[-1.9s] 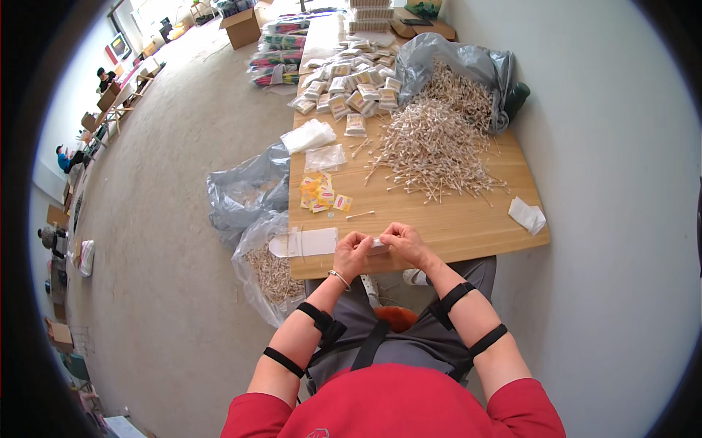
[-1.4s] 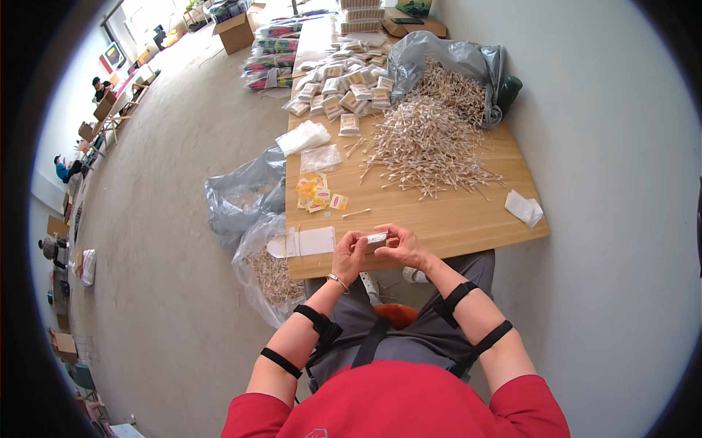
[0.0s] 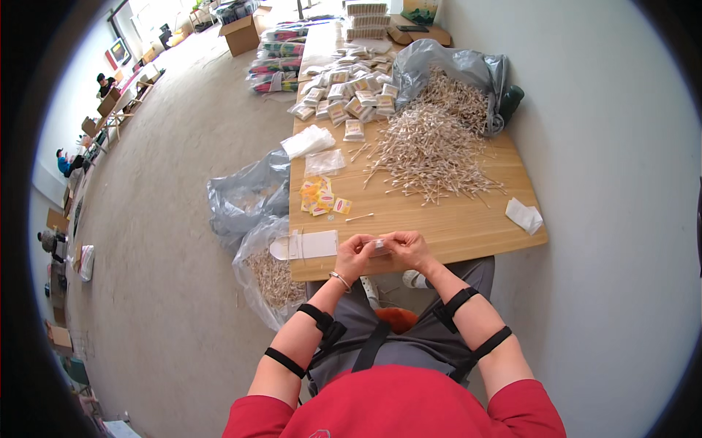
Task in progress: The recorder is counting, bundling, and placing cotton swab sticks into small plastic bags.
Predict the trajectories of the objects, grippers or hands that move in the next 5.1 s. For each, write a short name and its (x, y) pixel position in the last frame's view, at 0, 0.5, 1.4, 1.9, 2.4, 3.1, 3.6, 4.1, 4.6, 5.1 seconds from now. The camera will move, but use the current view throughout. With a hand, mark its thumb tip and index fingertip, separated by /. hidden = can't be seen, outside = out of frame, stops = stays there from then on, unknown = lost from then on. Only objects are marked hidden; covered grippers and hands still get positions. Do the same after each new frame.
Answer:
filled packet of cotton swabs: (378, 246) (381, 250) (377, 284) hidden hidden hidden hidden hidden hidden hidden
large heap of loose cotton swabs: (432, 153) (432, 153) (432, 153) (432, 153) (424, 156) (413, 162) (417, 164) (419, 164) (418, 162) (424, 156)
left hand: (374, 244)/(376, 242) (374, 249)/(376, 244) (349, 254)/(345, 259) (346, 252)/(341, 253) (346, 256)/(341, 256) (343, 260)/(339, 259) (345, 256)/(341, 256) (348, 256)/(342, 257) stops
right hand: (385, 240)/(381, 242) (391, 248)/(384, 240) (379, 272)/(380, 271) (405, 162)/(419, 152) (429, 190)/(442, 177) (397, 149)/(419, 124) (446, 179)/(443, 172) (401, 170)/(407, 151) (405, 172)/(403, 159) (347, 171)/(346, 152)

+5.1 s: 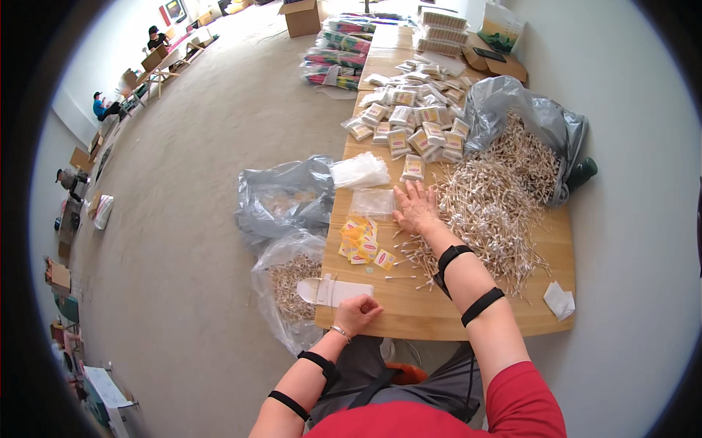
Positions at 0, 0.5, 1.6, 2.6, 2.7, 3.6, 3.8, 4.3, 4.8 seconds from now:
thick stack of small plastic bags: (360, 171) (357, 169) (367, 199) (373, 195) (373, 195) (366, 199) stops
thin stack of clear plastic bags: (372, 201) (372, 201) (372, 201) (381, 228) (381, 227) (377, 216) (379, 216) hidden hidden
pile of yellow paper labels: (361, 241) (361, 241) (361, 241) (361, 241) (361, 241) (361, 241) (361, 241) (352, 248) (351, 251)
right hand: (396, 211)/(399, 188) (372, 193)/(375, 173) (387, 205)/(394, 193) (387, 237)/(397, 223) (388, 239)/(397, 227) (378, 211)/(380, 178) (377, 196)/(384, 176) (360, 240)/(367, 224) (358, 241)/(365, 222)

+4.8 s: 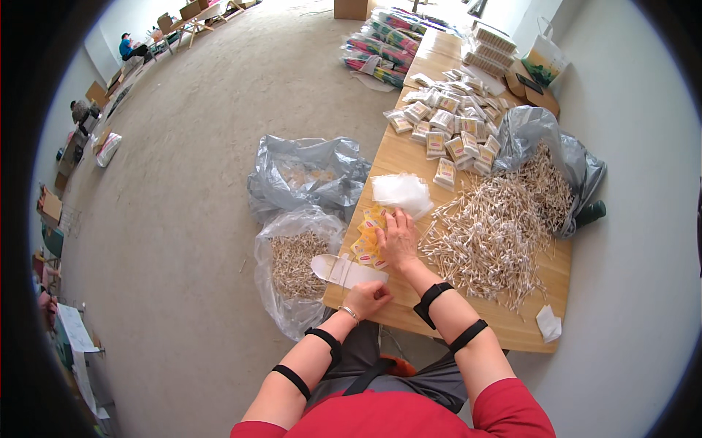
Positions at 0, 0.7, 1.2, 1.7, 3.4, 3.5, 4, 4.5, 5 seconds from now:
single clear plastic bag: hidden hidden hidden hidden (408, 215) (407, 215) (405, 218) (364, 241) (336, 249)
left hand: (391, 296)/(385, 293) (390, 294)/(384, 292) (389, 292)/(384, 290) (389, 290)/(382, 288) (388, 292)/(382, 290) (388, 291)/(382, 290) (391, 288)/(385, 286) (355, 263)/(347, 255) (345, 272)/(344, 268)
right hand: (378, 230)/(388, 212) (379, 242)/(385, 220) (376, 254)/(386, 227) (428, 283)/(438, 266) (411, 223)/(426, 212) (414, 224)/(427, 213) (416, 232)/(419, 224) (378, 258)/(377, 263) (352, 265)/(350, 269)

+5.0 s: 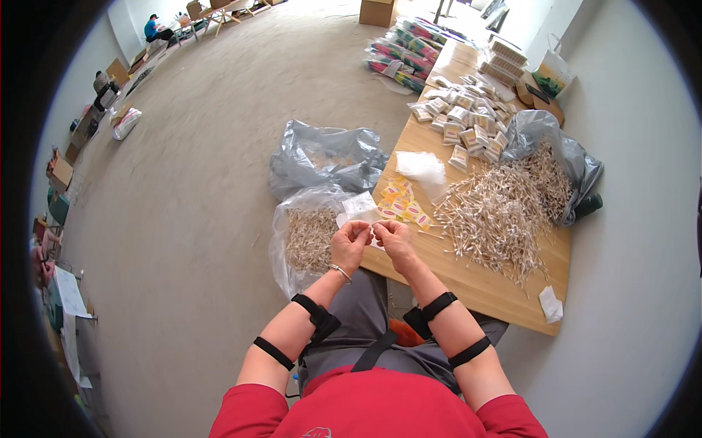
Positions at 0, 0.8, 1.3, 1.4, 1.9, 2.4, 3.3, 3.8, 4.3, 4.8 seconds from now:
single clear plastic bag: (361, 209) (341, 213) (339, 208) (339, 207) (333, 218) (325, 204) (339, 221) stops
left hand: (368, 228)/(367, 226) (345, 225)/(341, 225) (335, 222)/(328, 225) (333, 221)/(327, 225) (324, 222)/(318, 226) (325, 219)/(327, 222) (350, 233)/(340, 233) (344, 238)/(323, 233) (417, 253)/(427, 236) (441, 234)/(445, 219)
right hand: (375, 222)/(373, 227) (352, 233)/(360, 234) (346, 227)/(351, 228) (348, 227)/(353, 228) (341, 234)/(343, 233) (344, 211)/(347, 211) (356, 214)/(357, 212) (360, 215)/(358, 208) (449, 257)/(455, 249) (455, 256)/(469, 250)

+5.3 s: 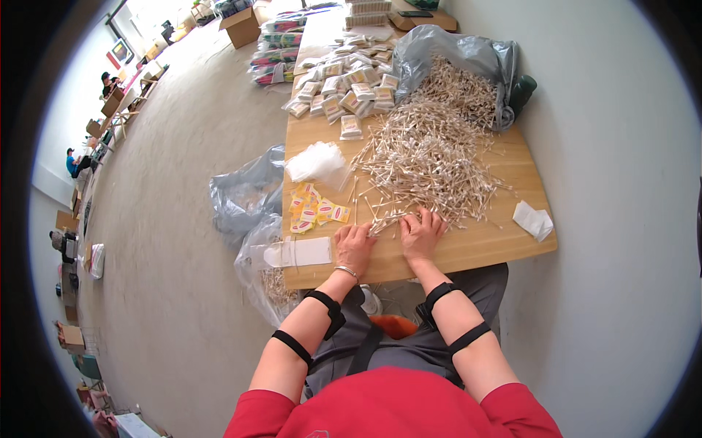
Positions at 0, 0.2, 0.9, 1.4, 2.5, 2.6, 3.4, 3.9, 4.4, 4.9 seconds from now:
small bunch of cotton swabs: (383, 223) (369, 230) (371, 234) (379, 242) (373, 236) (372, 239) (375, 241) (369, 242) (373, 246) (374, 240)
left hand: (374, 240)/(371, 229) (367, 242)/(362, 230) (363, 244)/(360, 237) (372, 252)/(371, 247) (370, 245)/(363, 229) (370, 247)/(364, 232) (370, 250)/(363, 230) (367, 246)/(360, 229) (357, 226)/(356, 219) (365, 248)/(364, 233)
right hand: (402, 222)/(408, 218) (388, 230)/(384, 219) (386, 230)/(374, 222) (400, 214)/(397, 211) (381, 231)/(381, 228) (378, 234)/(378, 231) (388, 236)/(382, 232) (379, 236)/(376, 220) (378, 220)/(374, 204) (393, 231)/(390, 217)

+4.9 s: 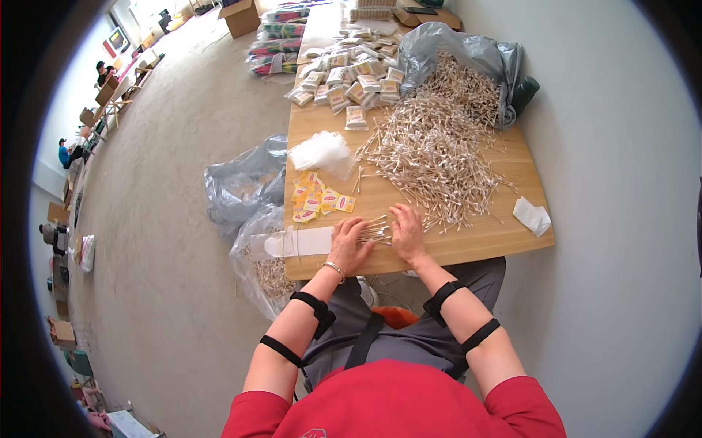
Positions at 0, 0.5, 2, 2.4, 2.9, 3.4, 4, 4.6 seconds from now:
small bunch of cotton swabs: (375, 231) (363, 238) (363, 228) (367, 233) (368, 230) (361, 229) (357, 232) (360, 226)
left hand: (367, 239)/(366, 224) (351, 236)/(346, 218) (338, 228)/(341, 216) (337, 228)/(339, 215) (341, 228)/(341, 215) (339, 228)/(341, 215) (333, 228)/(336, 216) (334, 223)/(338, 211)
right hand: (395, 223)/(393, 208) (365, 261)/(371, 227) (357, 241)/(359, 238) (380, 245)/(380, 239) (376, 250)/(383, 223) (360, 245)/(369, 210) (358, 252)/(368, 215) (364, 240)/(372, 209)

